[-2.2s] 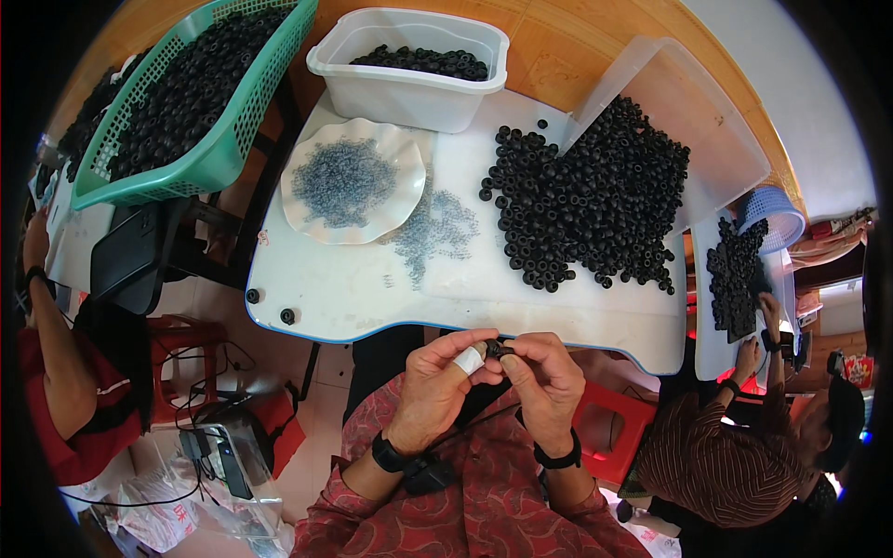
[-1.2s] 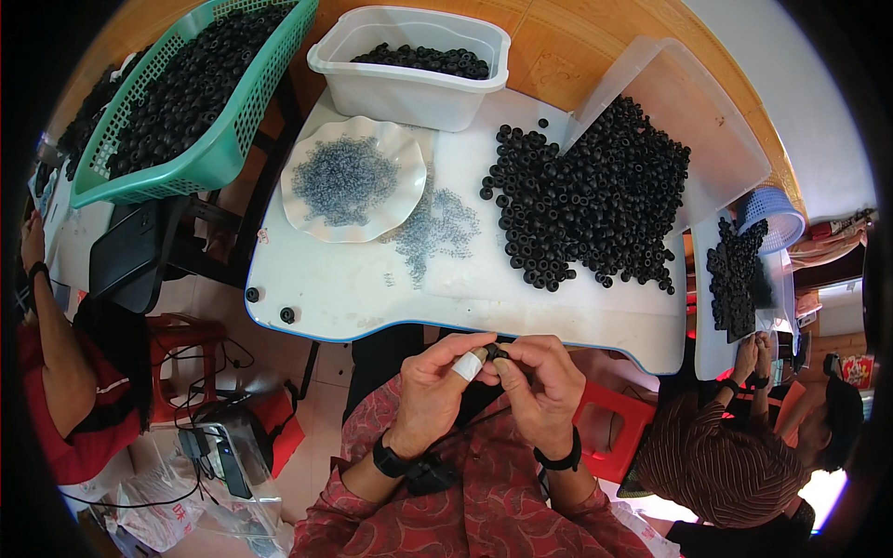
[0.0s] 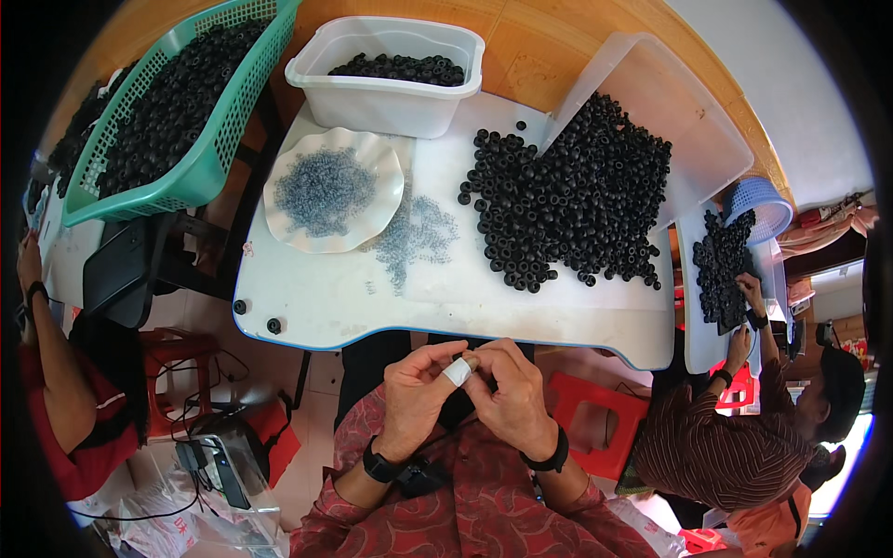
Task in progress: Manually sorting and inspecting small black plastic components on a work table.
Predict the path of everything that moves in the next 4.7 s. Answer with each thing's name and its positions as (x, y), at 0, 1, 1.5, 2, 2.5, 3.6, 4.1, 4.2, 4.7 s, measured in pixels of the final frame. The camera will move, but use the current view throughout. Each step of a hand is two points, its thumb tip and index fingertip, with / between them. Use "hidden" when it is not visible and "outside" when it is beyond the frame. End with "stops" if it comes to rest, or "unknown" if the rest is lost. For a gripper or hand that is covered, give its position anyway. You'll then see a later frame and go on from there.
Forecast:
black plastic wheel-shaped component: (459, 357) (450, 357) (436, 315) (432, 105) hidden hidden hidden hidden hidden
black plastic wheel-shaped component: (553, 275) (553, 275) (553, 275) (553, 275) (553, 275) hidden (550, 272) (545, 282) (499, 315)
left hand: (465, 366)/(463, 342) (448, 361)/(463, 343) (421, 307)/(441, 297) (409, 100)/(424, 101) (422, 194)/(435, 187) (468, 321)/(476, 312) (474, 326)/(482, 313) (483, 330)/(491, 313) (485, 334)/(488, 304)
right hand: (470, 368)/(472, 357) (476, 367)/(479, 332) (485, 351)/(481, 333) (490, 356)/(487, 340) (546, 308)/(548, 292) (542, 279)/(547, 266) (547, 279)/(551, 274) (545, 289)/(549, 283) (505, 318)/(501, 313)

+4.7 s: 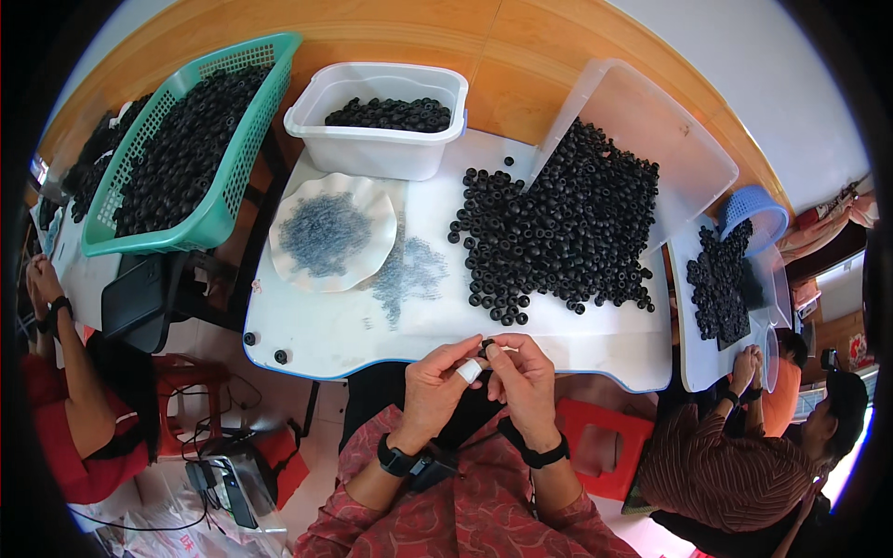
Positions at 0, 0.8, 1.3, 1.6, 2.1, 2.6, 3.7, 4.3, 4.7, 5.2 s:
black plastic wheel-shaped component: (487, 346) (462, 349) (446, 349) (439, 354) (417, 355) (414, 355) (439, 365) (447, 369) (452, 368) (454, 365)
small black plastic insert: hidden (500, 335) (541, 310) stops
tiny metal spring: hidden hidden hidden hidden hidden (454, 305) (447, 364) (454, 366) stops
left hand: (476, 364)/(479, 335) (461, 360)/(466, 339) (439, 363)/(452, 338) (432, 360)/(445, 340) (411, 361)/(422, 337) (409, 362)/(419, 339) (433, 371)/(439, 348) (437, 373)/(450, 355) stops
right hand: (493, 348)/(490, 344) (507, 340)/(504, 334) (545, 316)/(547, 312) (533, 321)/(535, 314) (449, 305)/(451, 294) (462, 312)/(462, 309) (455, 368)/(455, 367) (462, 372)/(463, 373) (465, 367)/(468, 368) (474, 370)/(470, 366)

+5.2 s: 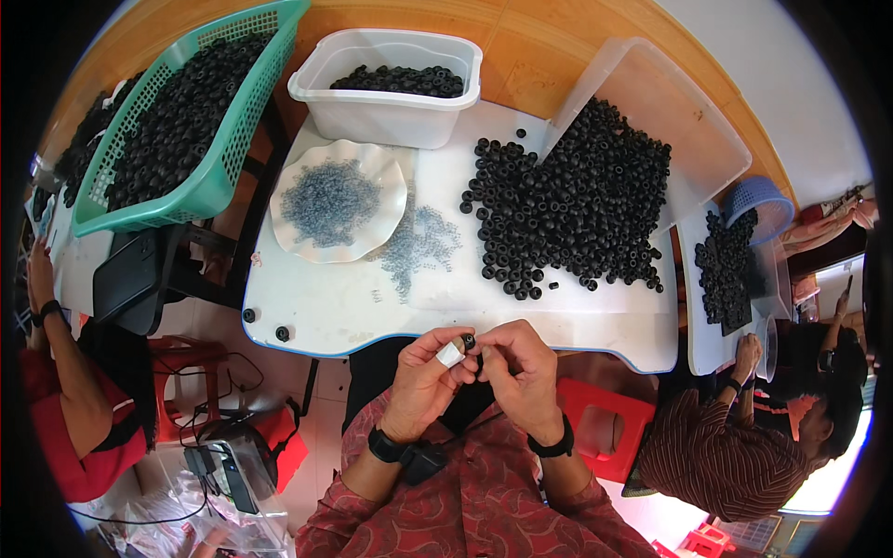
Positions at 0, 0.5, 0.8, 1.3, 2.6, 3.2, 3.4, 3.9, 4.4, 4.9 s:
small black plastic insert: (553, 286) (553, 286) (553, 286) (553, 286) (486, 348) (482, 347) (482, 347) (480, 352) hidden hidden

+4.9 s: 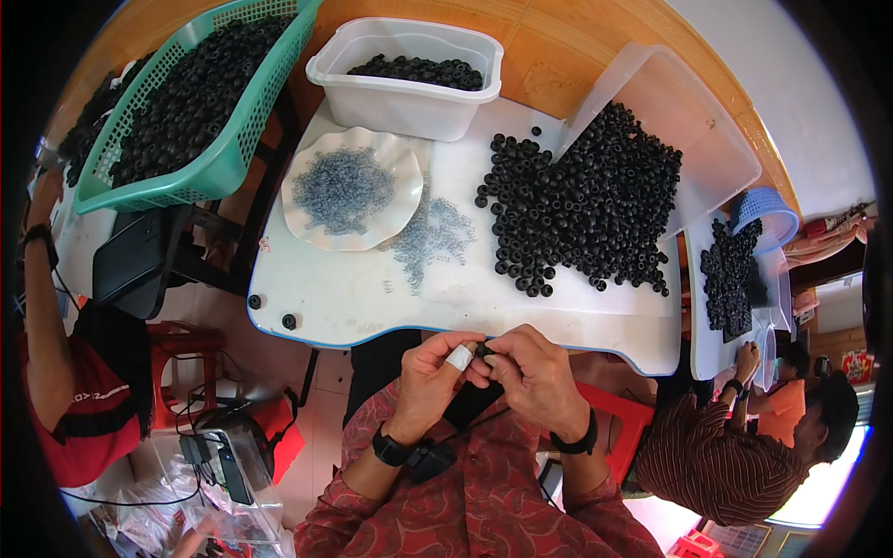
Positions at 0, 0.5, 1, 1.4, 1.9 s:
left hand: (468, 349)/(481, 336) (481, 353)/(487, 338) (486, 354)/(491, 342) (482, 357)/(497, 335) (479, 351)/(489, 327)

